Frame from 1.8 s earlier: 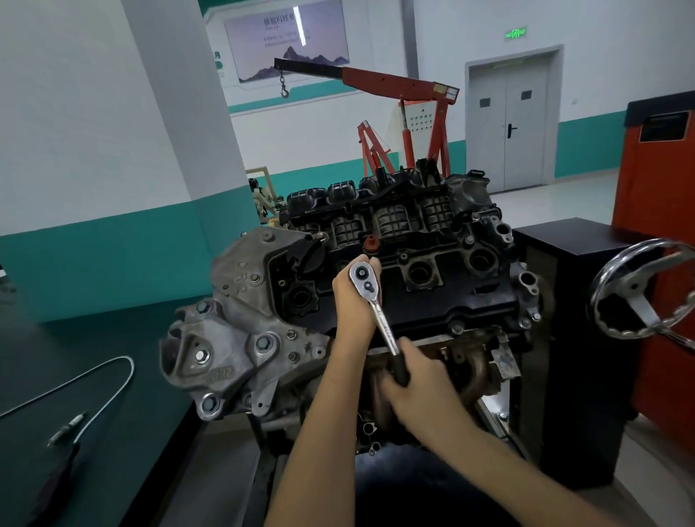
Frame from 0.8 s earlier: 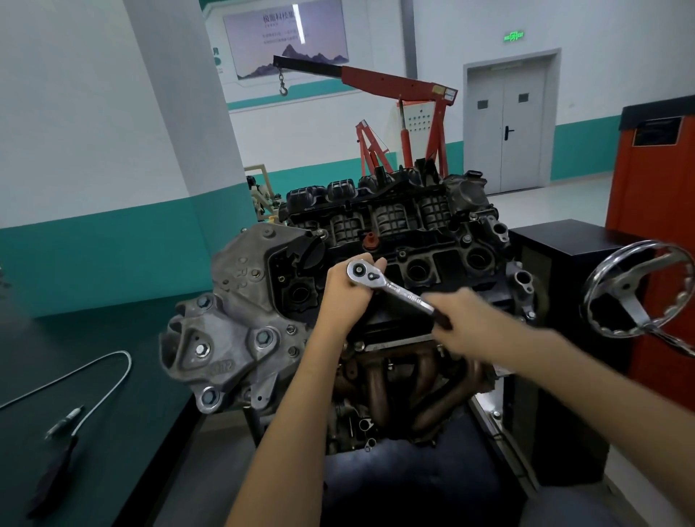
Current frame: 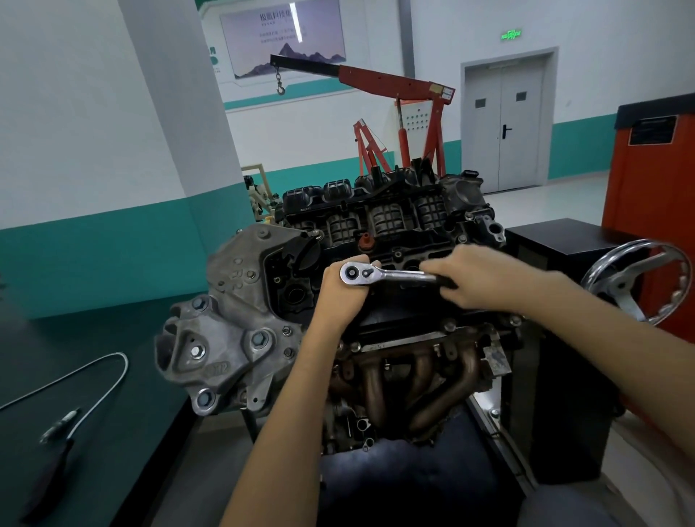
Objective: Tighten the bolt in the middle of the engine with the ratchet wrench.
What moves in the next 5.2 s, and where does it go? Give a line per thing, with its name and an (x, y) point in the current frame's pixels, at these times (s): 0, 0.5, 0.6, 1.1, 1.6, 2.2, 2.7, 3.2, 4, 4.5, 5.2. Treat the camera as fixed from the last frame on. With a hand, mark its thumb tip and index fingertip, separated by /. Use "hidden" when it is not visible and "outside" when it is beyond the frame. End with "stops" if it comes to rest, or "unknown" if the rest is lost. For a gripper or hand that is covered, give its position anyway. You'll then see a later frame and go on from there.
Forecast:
chrome ratchet wrench with black grip: (397, 276) (372, 317) (385, 306) (379, 310) (400, 271) (399, 288) (364, 318) (390, 284) (391, 286) (399, 285) (380, 306)
right hand: (435, 287)/(417, 277) (378, 371)/(375, 366) (409, 355)/(398, 350) (388, 364)/(395, 362) (438, 279)/(423, 275) (433, 325)/(420, 321) (361, 376)/(360, 368) (427, 307)/(419, 302) (430, 307)/(420, 302) (435, 313)/(422, 301) (404, 345)/(398, 335)

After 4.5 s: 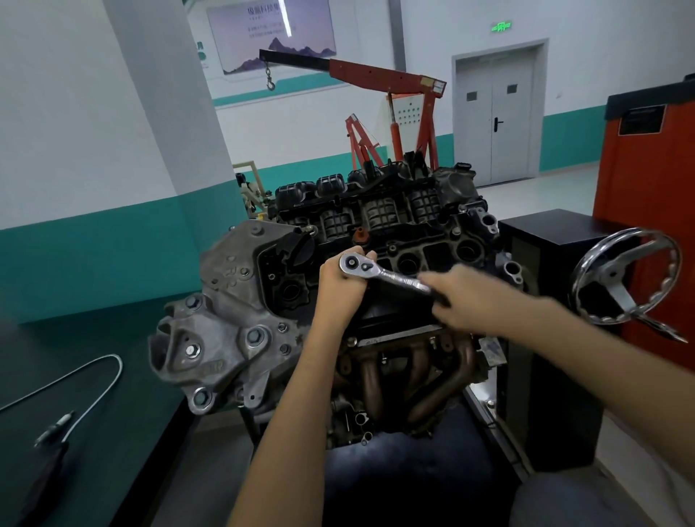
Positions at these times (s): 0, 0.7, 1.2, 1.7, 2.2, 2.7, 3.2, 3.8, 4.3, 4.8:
chrome ratchet wrench with black grip: (394, 278) (375, 300) (375, 308) (400, 266) (364, 308) (380, 300) (399, 264) (379, 298) (364, 311) (391, 270)
left hand: (372, 254)/(357, 274) (365, 255)/(344, 275) (362, 252)/(356, 267) (368, 258)/(378, 271) (366, 254)/(348, 271) (362, 255)/(351, 270) (367, 262)/(375, 274) (366, 261)/(345, 275) (364, 256)/(350, 270) (364, 260)/(369, 272)
right hand: (431, 306)/(417, 294) (400, 339)/(394, 328) (386, 356)/(392, 355) (438, 278)/(426, 269) (373, 359)/(366, 344) (401, 343)/(406, 336) (440, 274)/(422, 264) (405, 340)/(397, 328) (368, 365)/(375, 359) (431, 279)/(418, 266)

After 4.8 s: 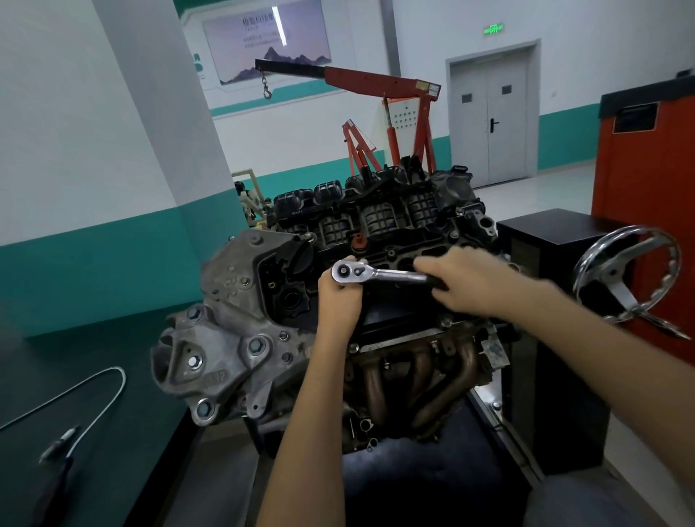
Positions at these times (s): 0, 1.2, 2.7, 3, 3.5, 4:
chrome ratchet wrench with black grip: (390, 275) (374, 311) (387, 297) (385, 286) (394, 281) (361, 320)
left hand: (363, 266)/(368, 277) (364, 263)/(349, 281) (373, 260)/(358, 289) (359, 256)/(350, 283) (369, 256)/(359, 281) (361, 255)/(352, 277)
right hand: (430, 283)/(417, 270) (396, 362)/(387, 347) (422, 335)/(401, 322) (424, 312)/(417, 305) (434, 310)/(417, 300) (361, 375)/(355, 365)

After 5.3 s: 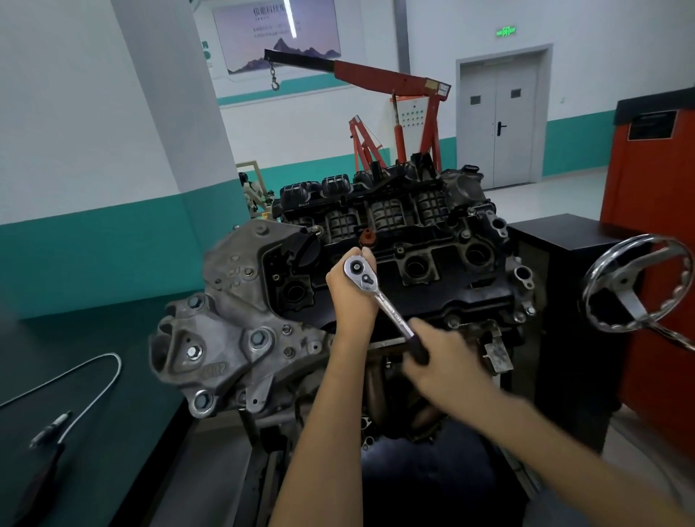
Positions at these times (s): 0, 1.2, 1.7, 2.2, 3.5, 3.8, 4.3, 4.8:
chrome ratchet wrench with black grip: (388, 306) (407, 273) (372, 318) (398, 293) (409, 276) (382, 314) (402, 274) (386, 306)
left hand: (359, 253)/(365, 272) (379, 256)/(360, 276) (370, 255)/(356, 273) (373, 253)/(367, 267) (379, 260)/(368, 280) (376, 252)/(366, 275) stops
right hand: (405, 356)/(412, 351) (450, 289)/(434, 281) (376, 375)/(371, 367) (428, 330)/(430, 319) (446, 295)/(434, 286) (384, 372)/(384, 362) (443, 283)/(428, 267) (410, 356)/(400, 343)

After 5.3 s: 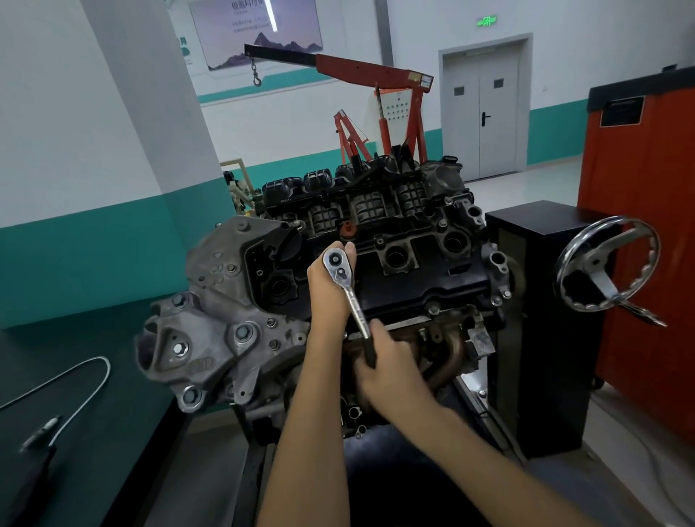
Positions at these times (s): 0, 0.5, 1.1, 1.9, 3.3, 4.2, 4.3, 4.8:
chrome ratchet wrench with black grip: (354, 304) (373, 270) (384, 267) (379, 262) (389, 258) (376, 275) (366, 297) (390, 259)
left hand: (353, 245)/(340, 266) (351, 246)/(336, 268) (357, 247)/(344, 268) (352, 249)/(350, 269) (356, 252)/(371, 254) (350, 256)/(345, 272) (352, 251)/(336, 272) (355, 255)/(369, 258)
right hand: (359, 356)/(360, 346) (415, 283)/(406, 267) (422, 283)/(409, 268) (420, 271)/(412, 259) (428, 270)/(414, 256) (413, 297)/(406, 279) (386, 340)/(389, 325) (428, 270)/(416, 257)

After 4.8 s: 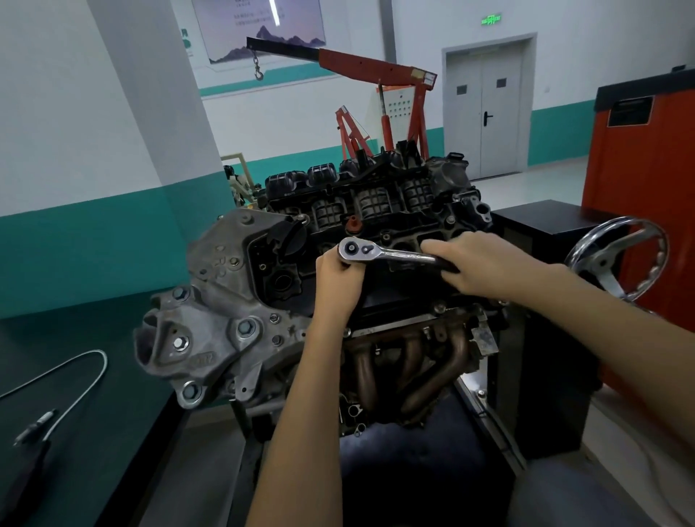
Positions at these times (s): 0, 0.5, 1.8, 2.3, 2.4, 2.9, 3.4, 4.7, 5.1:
chrome ratchet wrench with black grip: (397, 255) (358, 300) (358, 302) (383, 261) (378, 278) (389, 271) (351, 304) (379, 288) (388, 280)
left hand: (361, 250)/(377, 253) (357, 246)/(345, 266) (360, 246)/(346, 270) (354, 253)/(365, 249) (355, 251)/(350, 269) (358, 252)/(364, 268) (354, 243)/(344, 271) (362, 244)/(346, 270) (367, 243)/(353, 266)
right hand: (437, 267)/(424, 253) (365, 356)/(359, 338) (360, 356)/(359, 338) (427, 271)/(416, 253) (413, 306)/(410, 289) (430, 295)/(416, 277) (352, 361)/(349, 340) (404, 331)/(406, 317) (418, 316)/(404, 295)

